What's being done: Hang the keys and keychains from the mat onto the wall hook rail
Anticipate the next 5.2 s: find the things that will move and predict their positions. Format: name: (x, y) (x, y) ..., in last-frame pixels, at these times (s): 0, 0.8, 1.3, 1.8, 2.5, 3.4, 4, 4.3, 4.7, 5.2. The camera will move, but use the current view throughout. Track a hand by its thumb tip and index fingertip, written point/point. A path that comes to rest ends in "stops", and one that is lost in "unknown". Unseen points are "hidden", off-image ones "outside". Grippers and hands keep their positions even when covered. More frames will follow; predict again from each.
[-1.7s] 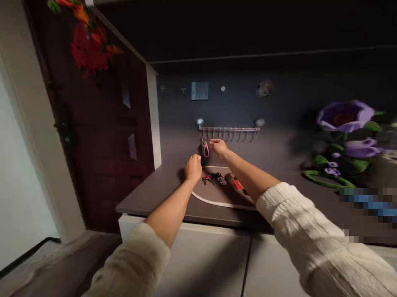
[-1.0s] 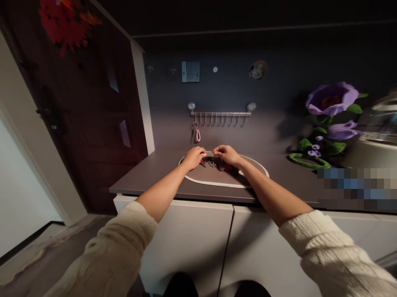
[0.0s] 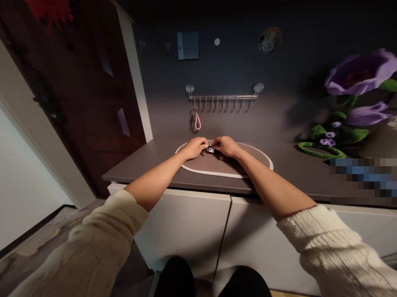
silver keys on a ring: (210, 150) (206, 144) (208, 144) (208, 131) (201, 113) (200, 116) stops
left hand: (207, 145)/(208, 147) (205, 138)/(205, 141) (206, 139)/(207, 141) (198, 134)/(198, 138) (193, 132)/(193, 137) (193, 132)/(193, 137) (195, 133)/(195, 138) (199, 135)/(199, 139) (202, 141)/(203, 142) (210, 146)/(209, 148)
right hand: (214, 147)/(211, 147) (209, 140)/(209, 141) (210, 139)/(211, 141) (211, 125)/(212, 128) (204, 105)/(203, 106) (203, 110)/(202, 109) (203, 115)/(202, 113) (205, 119)/(205, 119) (213, 136)/(213, 134) (220, 144)/(216, 143)

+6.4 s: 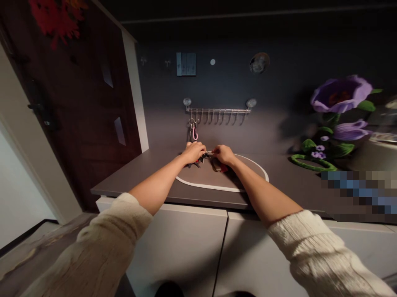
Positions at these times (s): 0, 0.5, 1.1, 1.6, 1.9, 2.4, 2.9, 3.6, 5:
small black-headed keys: (206, 155) (206, 150) (205, 147) (206, 147) (207, 137) (203, 121) (201, 123) stops
left hand: (205, 151)/(205, 153) (205, 146)/(206, 148) (204, 143)/(205, 145) (200, 143)/(202, 145) (195, 142)/(197, 145) (191, 144)/(193, 146) (191, 144)/(193, 146) (191, 144)/(192, 146) (196, 156)/(197, 158)
right hand: (215, 155)/(212, 153) (210, 149)/(209, 150) (207, 145)/(208, 146) (207, 144)/(209, 145) (207, 133)/(210, 136) (206, 118)/(204, 118) (204, 119)/(204, 119) (205, 125)/(203, 124) (207, 156)/(205, 156)

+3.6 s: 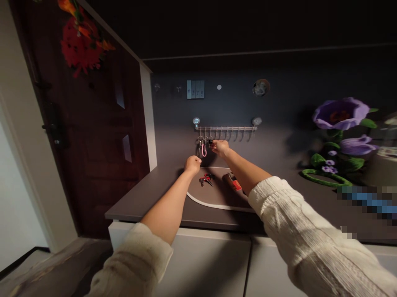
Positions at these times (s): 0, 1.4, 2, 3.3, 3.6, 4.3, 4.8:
black-headed key bunch: (210, 177) (210, 177) (211, 175) (215, 171) (216, 168) (217, 142) (216, 140)
left hand: (200, 161)/(202, 163) (206, 173)/(206, 175) (208, 168)/(208, 172) (212, 164)/(213, 167) (208, 162)/(208, 167) stops
right hand: (213, 142)/(212, 141) (217, 173)/(214, 173) (216, 173)/(214, 174) (216, 166)/(217, 168) (217, 163)/(218, 164) (220, 138)/(219, 139) (219, 136)/(218, 136)

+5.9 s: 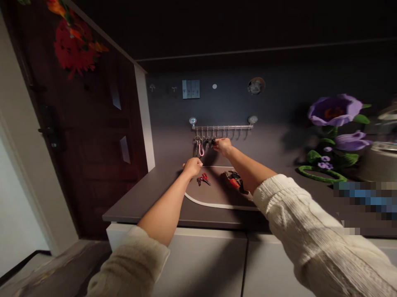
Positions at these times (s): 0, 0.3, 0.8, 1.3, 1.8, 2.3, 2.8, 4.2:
keys with red clip: (203, 178) (203, 178) (203, 178) (203, 178) (202, 177) (203, 171) (206, 167) (211, 163)
left hand: (201, 164)/(202, 167) (202, 166)/(202, 167) (203, 172)/(203, 173) (198, 182)/(200, 180) (202, 174)/(202, 174) (202, 164)/(203, 164) (202, 159)/(203, 158) (204, 158)/(204, 158)
right hand: (215, 141)/(213, 141) (216, 144)/(215, 144) (215, 159)/(214, 160) (214, 173)/(213, 173) (213, 173)/(212, 174) (213, 170)/(212, 172) (210, 166)/(211, 164) (217, 158)/(215, 160)

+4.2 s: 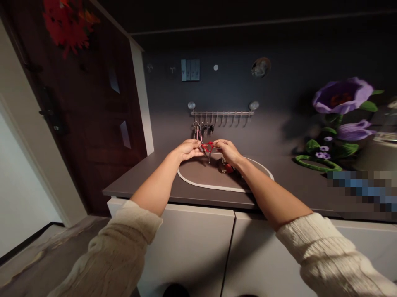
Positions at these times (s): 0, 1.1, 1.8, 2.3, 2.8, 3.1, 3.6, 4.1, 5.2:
keys with red clip: (208, 148) (215, 147) (218, 142) (222, 130) (219, 128) (219, 129) stops
left hand: (201, 143)/(201, 143) (214, 152)/(212, 151) (212, 149)/(211, 149) (212, 148)/(210, 149) (212, 147)/(210, 148) (212, 147)/(211, 148) (212, 147)/(210, 148) (210, 148)/(209, 148) (221, 156)/(221, 155)
right hand: (214, 144)/(212, 146) (218, 137)/(218, 137) (221, 131)/(221, 133) (220, 121)/(222, 120) (217, 121)/(218, 119) (217, 122)/(218, 120) (216, 126)/(218, 124) (217, 130)/(220, 128) (227, 149)/(228, 146)

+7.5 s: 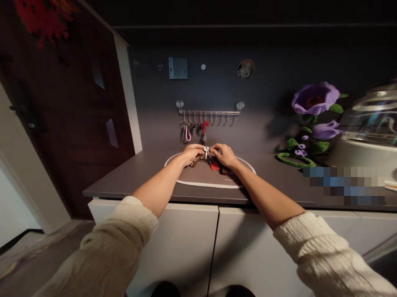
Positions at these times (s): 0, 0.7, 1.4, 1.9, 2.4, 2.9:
keys with brown leather strap: (202, 155) (207, 156) (209, 154) (213, 146) (222, 136) (216, 130)
left hand: (206, 153)/(207, 149) (210, 147)/(211, 146) (209, 143)/(209, 143) (206, 141)/(207, 140) (203, 144)/(205, 146) (202, 146)/(204, 148)
right hand: (211, 149)/(210, 151) (213, 145)/(212, 147) (213, 143)/(212, 144) (213, 136)/(214, 137) (220, 123)/(219, 124) (216, 116)/(216, 120)

